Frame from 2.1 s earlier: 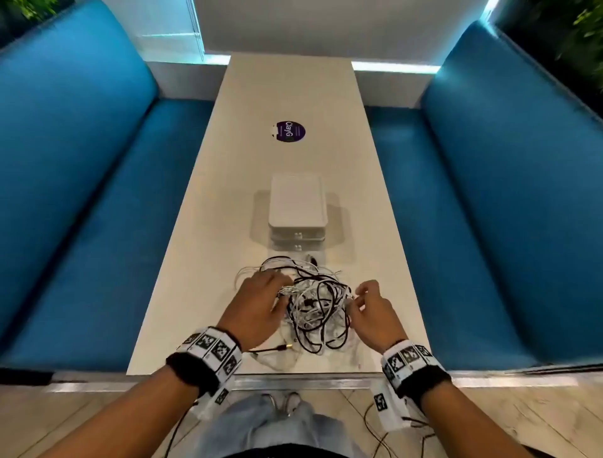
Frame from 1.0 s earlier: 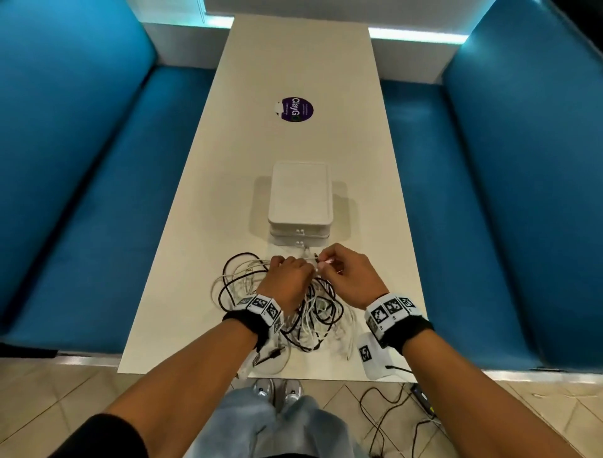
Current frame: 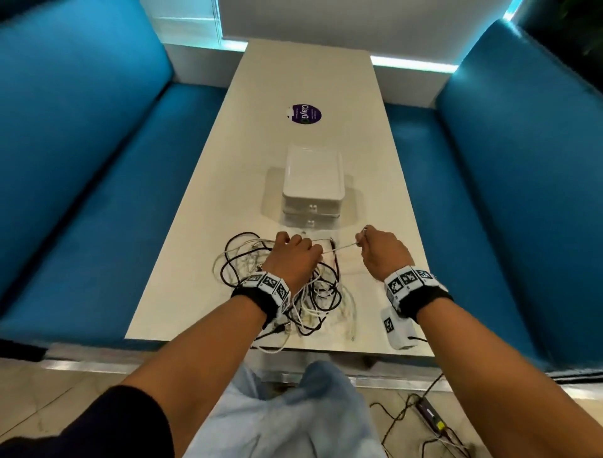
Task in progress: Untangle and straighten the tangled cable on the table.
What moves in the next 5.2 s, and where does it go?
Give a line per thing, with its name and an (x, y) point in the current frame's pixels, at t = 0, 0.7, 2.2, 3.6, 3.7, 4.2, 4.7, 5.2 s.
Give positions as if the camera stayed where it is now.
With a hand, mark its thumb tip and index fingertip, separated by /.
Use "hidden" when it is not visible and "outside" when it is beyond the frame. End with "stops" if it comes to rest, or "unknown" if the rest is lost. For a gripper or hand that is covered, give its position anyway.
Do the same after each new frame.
tangle of black and white cables: (285, 283) (281, 287) (279, 286) (279, 288) (281, 287) (282, 286) (270, 286) (270, 284)
white charging cable: (352, 245) (314, 239) (350, 250) (361, 253) (366, 252) (378, 255) (418, 248) (383, 253)
left hand: (318, 256)/(312, 254) (301, 264)/(314, 255) (313, 260)/(307, 260) (319, 265)/(308, 265) (323, 267)/(313, 267) (313, 264)/(321, 262) (315, 269)/(308, 270) (310, 270)/(318, 261)
right hand: (362, 235)/(364, 243) (311, 242)/(317, 255) (363, 247)/(365, 247) (358, 255)/(355, 259) (365, 255)/(361, 258) (332, 258)/(335, 265) (383, 250)/(380, 256) (328, 265)/(330, 269)

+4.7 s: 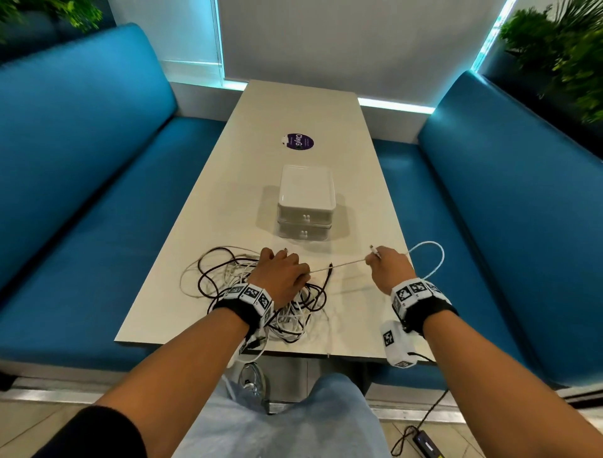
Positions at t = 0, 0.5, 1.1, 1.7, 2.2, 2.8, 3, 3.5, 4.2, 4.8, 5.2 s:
tangle of black and white cables: (264, 291) (264, 290) (259, 290) (265, 285) (268, 284) (265, 284) (266, 285) (272, 282) (266, 279) (271, 280) (275, 279)
white charging cable: (405, 255) (372, 259) (415, 273) (385, 267) (419, 271) (384, 263) (379, 260) (392, 261) (379, 261) (392, 261) (395, 264)
left hand: (308, 274)/(301, 277) (303, 276)/(310, 269) (285, 279)/(305, 278) (306, 266)/(314, 263) (307, 267)/(309, 273) (299, 271)/(306, 272) (299, 274)/(308, 270) (312, 271)/(315, 267) (305, 273)/(316, 262) (301, 275)/(315, 260) (299, 277)/(302, 258)
right hand: (372, 257)/(370, 264) (321, 270)/(322, 275) (373, 274)/(365, 281) (321, 265)/(326, 273) (358, 262)/(363, 269) (325, 267)/(339, 232) (321, 270)/(323, 256) (336, 261)/(338, 271) (322, 274)/(328, 281) (337, 267)/(341, 275) (340, 267)/(345, 279)

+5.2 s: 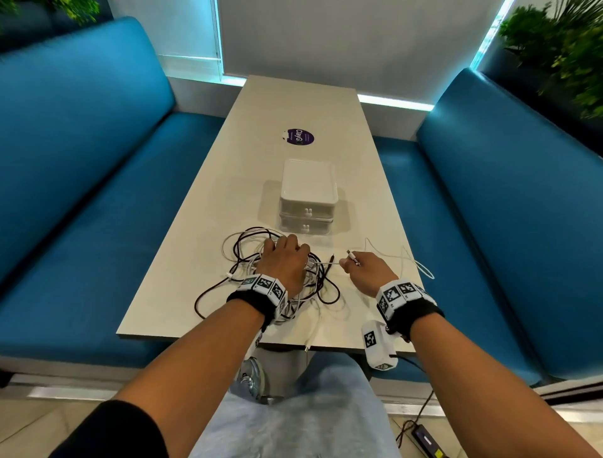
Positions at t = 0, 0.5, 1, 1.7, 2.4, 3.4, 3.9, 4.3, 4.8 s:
white charging cable: (398, 257) (397, 257) (399, 253) (396, 252) (391, 251) (398, 255) (398, 259) (417, 258) (411, 260)
left hand: (301, 270)/(304, 251) (297, 264)/(305, 252) (310, 266)/(309, 258) (303, 248)/(310, 237) (310, 259)/(318, 251) (307, 259)/(318, 257) (321, 262)/(327, 260) (319, 263)/(322, 264) (328, 268)/(322, 262)
right hand: (342, 260)/(347, 272) (343, 259)/(340, 266) (349, 257)/(347, 263) (346, 262)/(343, 270) (340, 263)/(340, 271) (346, 273)/(345, 263) (337, 260)/(342, 261) (363, 265)/(365, 266) (336, 263)/(340, 271)

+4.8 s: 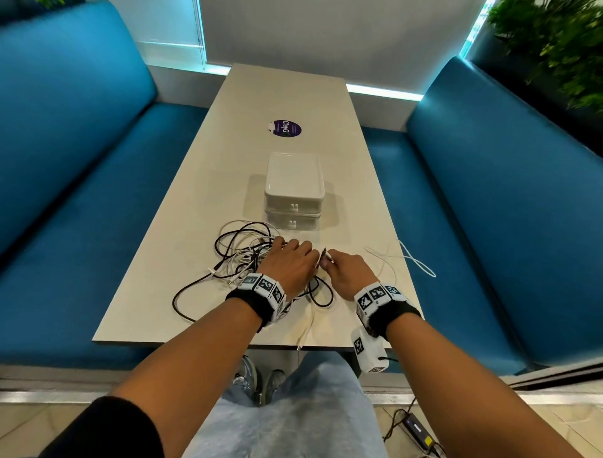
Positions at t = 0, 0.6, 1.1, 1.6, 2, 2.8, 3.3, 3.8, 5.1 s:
tangle of black and white cables: (256, 263) (255, 263) (255, 264) (249, 263) (247, 262) (243, 261) stops
white charging cable: (399, 256) (428, 262) (412, 277) (331, 269) (348, 261) (353, 254) (390, 286) (357, 266) (370, 265)
left hand: (315, 265)/(310, 259) (307, 266)/(301, 249) (285, 265)/(294, 256) (300, 321)/(315, 312) (313, 283)/(306, 285) (313, 288)/(303, 287) (304, 291)/(304, 270) (303, 286)/(301, 287) (306, 275)/(302, 277)
right hand: (323, 260)/(328, 268) (386, 269)/(385, 274) (348, 265)/(345, 271) (336, 278)/(333, 283) (348, 270)/(346, 279) (359, 267)/(354, 272) (314, 264)/(319, 275) (366, 271)/(368, 272) (377, 268)/(377, 273)

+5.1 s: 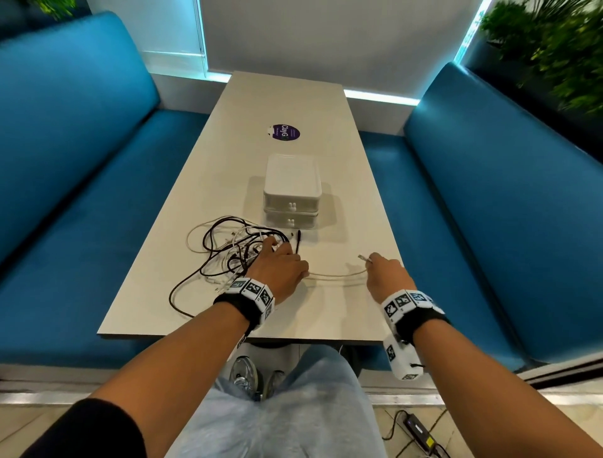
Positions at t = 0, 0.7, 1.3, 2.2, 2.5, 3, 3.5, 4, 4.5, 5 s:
tangle of black and white cables: (241, 255) (238, 255) (237, 255) (235, 256) (236, 257) (234, 258) (227, 258) (234, 263) stops
white charging cable: (366, 261) (382, 266) (408, 269) (423, 270) (402, 262) (399, 264) (405, 258) (410, 267) (363, 260) (339, 262)
left hand: (304, 271)/(300, 274) (305, 269)/(299, 272) (300, 271)/(297, 275) (299, 271)/(296, 275) (300, 271)/(296, 275) (300, 271)/(296, 276) (294, 270)/(292, 271) (295, 281)/(290, 251) (279, 275)/(283, 253) (307, 275)/(308, 273)
right hand: (373, 263)/(373, 268) (322, 271)/(322, 272) (345, 270)/(345, 271) (371, 272)/(369, 276) (324, 264)/(325, 267) (324, 274)/(325, 278) (343, 265)/(340, 277) (350, 265)/(345, 275) (379, 270)/(373, 274) (340, 265)/(344, 273)

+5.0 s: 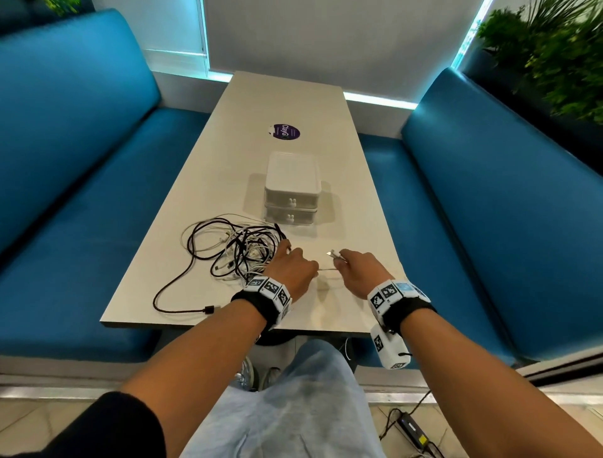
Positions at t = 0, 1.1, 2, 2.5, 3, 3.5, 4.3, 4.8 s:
white charging cable: (337, 257) (363, 263) (360, 244) (371, 251) (394, 251) (407, 287) (360, 249) (299, 243)
left hand: (306, 269)/(307, 267) (287, 272)/(294, 262) (287, 273)/(286, 250) (282, 274)/(292, 262) (280, 269)/(303, 261) (295, 266)/(302, 263) (289, 263)/(290, 267) (290, 270)/(291, 271)
right hand: (338, 260)/(341, 268) (346, 267)/(343, 273) (368, 259)/(362, 255) (335, 261)/(330, 250) (363, 267)/(363, 266) (342, 254)/(342, 263) (364, 262)/(363, 266) (298, 251)/(299, 262)

